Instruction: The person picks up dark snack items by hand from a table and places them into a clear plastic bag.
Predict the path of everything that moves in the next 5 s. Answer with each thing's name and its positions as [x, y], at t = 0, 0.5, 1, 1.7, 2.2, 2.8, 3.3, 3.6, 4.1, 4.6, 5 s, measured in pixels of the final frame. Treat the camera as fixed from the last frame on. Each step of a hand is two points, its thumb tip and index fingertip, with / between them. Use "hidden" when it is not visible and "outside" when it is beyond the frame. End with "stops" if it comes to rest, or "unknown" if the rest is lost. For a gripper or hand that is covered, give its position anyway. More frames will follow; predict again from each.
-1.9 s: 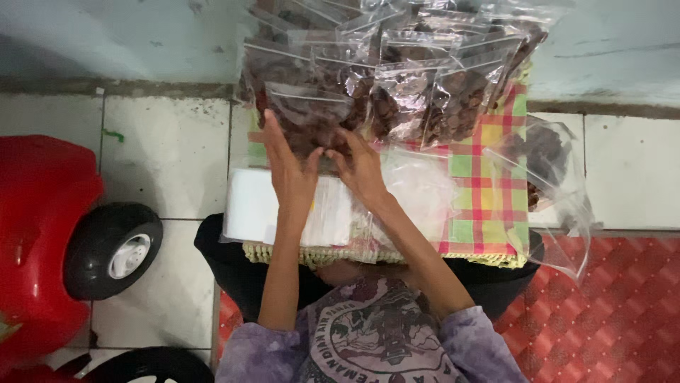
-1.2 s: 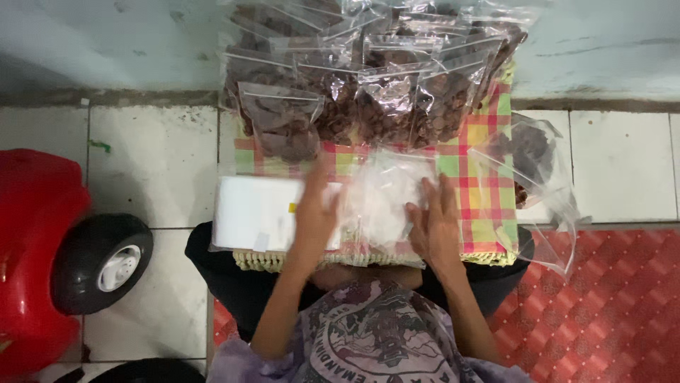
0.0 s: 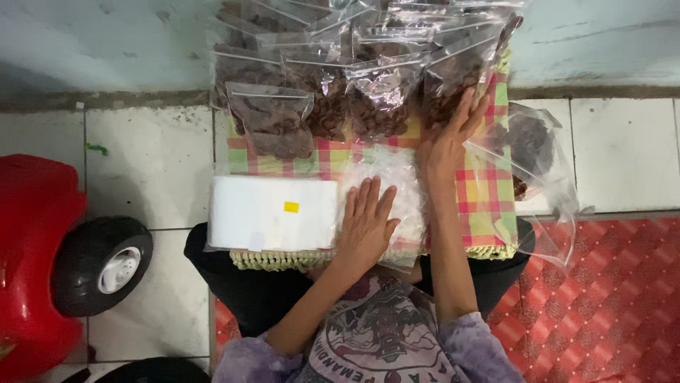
filled zip bag of dark snacks: [272, 121] [272, 121] [272, 121] [270, 99] [273, 105] stops
filled zip bag of dark snacks: [379, 101] [379, 101] [390, 86] stops
small empty clear zip bag: hidden hidden hidden hidden hidden [405, 192] [437, 196] [403, 204] [393, 204] stops
left hand: [399, 219]/[393, 188] [403, 197]/[395, 166] [401, 155]/[392, 125] [305, 138]/[266, 92] [312, 153]/[278, 110] [390, 222]/[386, 196] [380, 209]/[370, 179] [388, 215]/[391, 206] [383, 211]/[384, 205] [385, 220]/[383, 218] [385, 222]/[389, 221]
right hand: [435, 126]/[471, 85] [433, 138]/[472, 91] [426, 120]/[468, 84] [341, 142]/[340, 113] [407, 194]/[413, 160] [435, 196]/[440, 177] [491, 187]/[497, 185] [436, 220]/[429, 221] [410, 230]/[405, 225] [399, 225]/[398, 209] [399, 226]/[399, 212]

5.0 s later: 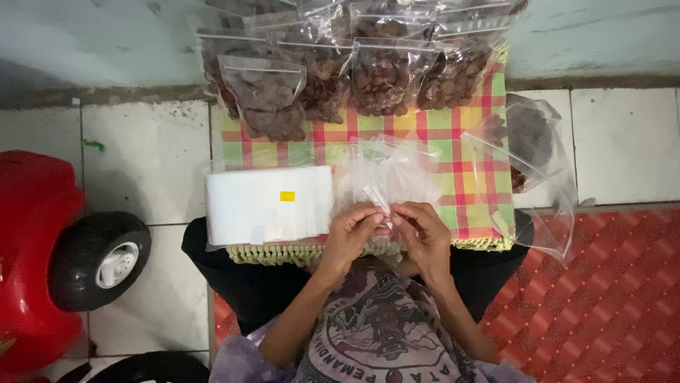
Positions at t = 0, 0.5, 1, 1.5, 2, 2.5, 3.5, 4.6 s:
small empty clear zip bag: [385, 200] [389, 199] [387, 197] [389, 193] [392, 192] [390, 191] [394, 189] [396, 183]
left hand: [380, 215]/[384, 215] [386, 219]/[385, 208] [383, 213]/[385, 208] [387, 207]/[388, 206] [387, 201]/[390, 203] [389, 207]/[389, 198] [392, 213]/[389, 203] [380, 208]/[384, 203]

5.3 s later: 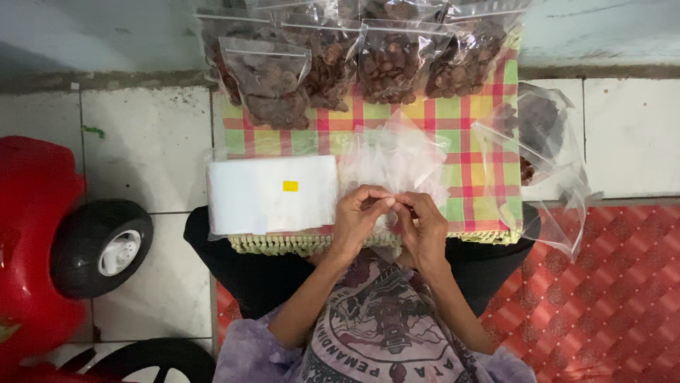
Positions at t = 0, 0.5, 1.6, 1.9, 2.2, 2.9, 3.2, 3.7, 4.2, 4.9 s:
small empty clear zip bag: [397, 173] [393, 180] [396, 180] [399, 178] [398, 176] [404, 186] [391, 186] [353, 164] [349, 165] [371, 170]
left hand: [391, 199]/[388, 196] [390, 198]/[384, 196] [381, 205]/[367, 156] [383, 200]/[384, 158] [392, 195]/[378, 155] [407, 254]/[377, 165] [391, 217]/[367, 156] [355, 164]/[347, 130] [345, 174]/[342, 142] [367, 177]/[363, 145]
right hand: [395, 202]/[396, 195] [403, 203]/[401, 203] [417, 210]/[406, 199] [419, 211]/[407, 198] [381, 243]/[389, 208] [392, 250]/[421, 178] [361, 274]/[376, 194] [373, 254]/[372, 235] [383, 221]/[388, 201] [407, 233]/[406, 222]

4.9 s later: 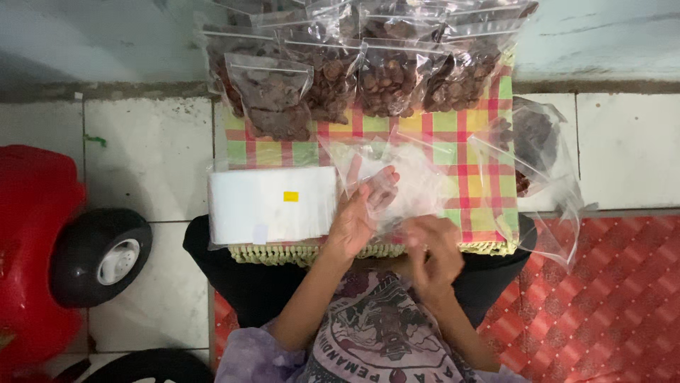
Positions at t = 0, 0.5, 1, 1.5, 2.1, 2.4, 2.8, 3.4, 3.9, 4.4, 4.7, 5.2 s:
small empty clear zip bag: [370, 181] [389, 190] [399, 194] [406, 186] stops
large clear zip bag with snacks: [530, 170] [530, 170] [530, 170] [530, 170] [559, 176] [554, 178] [556, 174] [531, 176] [531, 176] [533, 178] [530, 177] [516, 176]
handful of dark snack pieces: hidden hidden hidden hidden hidden hidden hidden hidden hidden [530, 147] [523, 149] [493, 145]
left hand: [365, 188]/[361, 157] [404, 231]/[368, 161] [427, 240]/[437, 185] [418, 202]/[427, 156] [421, 197]/[430, 160] stops
right hand: [405, 243]/[404, 232] [421, 213]/[412, 186] [413, 226]/[407, 215] [451, 226]/[479, 193] [516, 210]/[513, 204] [502, 208]/[506, 204] [511, 170]/[509, 167] [492, 151]/[494, 148] [501, 147]/[503, 149] [527, 128]/[537, 129] [511, 143]/[534, 130] [475, 139]/[497, 126]

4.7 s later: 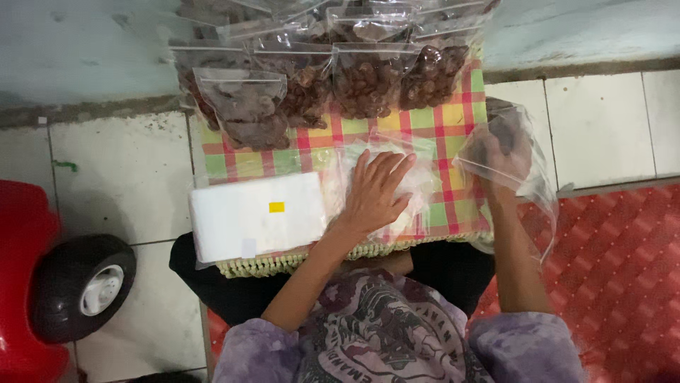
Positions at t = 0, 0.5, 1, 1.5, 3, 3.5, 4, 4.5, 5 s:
large clear zip bag with snacks: [508, 165] [494, 165] [492, 162] stops
handful of dark snack pieces: [499, 138] [470, 137] [454, 140] [451, 142] [456, 166] [456, 169] [456, 167] [457, 164] [456, 159]
right hand: [488, 133]/[508, 119] [453, 133]/[473, 119] [435, 145]/[455, 121] [435, 146]/[451, 122] [470, 166]/[468, 147] [459, 192]/[471, 171] [460, 173]/[469, 168] [447, 190]/[454, 175] [448, 177]/[451, 169]

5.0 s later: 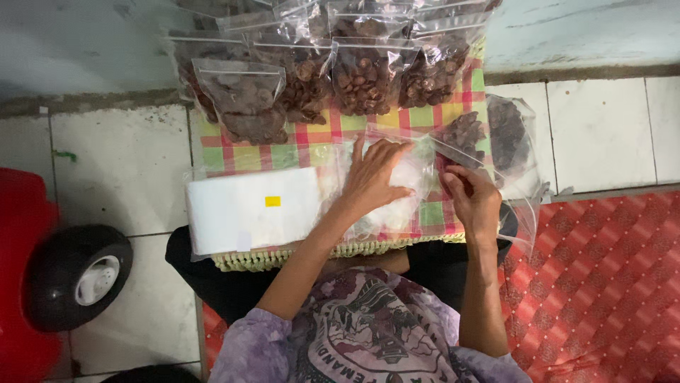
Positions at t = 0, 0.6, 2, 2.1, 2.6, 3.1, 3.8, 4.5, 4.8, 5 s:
right hand: [446, 176]/[449, 168] [437, 171]/[435, 161] [433, 181]/[433, 166] [446, 176]/[442, 162] [442, 165]/[457, 180] [455, 169]/[457, 167] [471, 168]/[475, 150] [447, 197]/[452, 178] [442, 173]/[454, 175] [447, 168]/[459, 173]

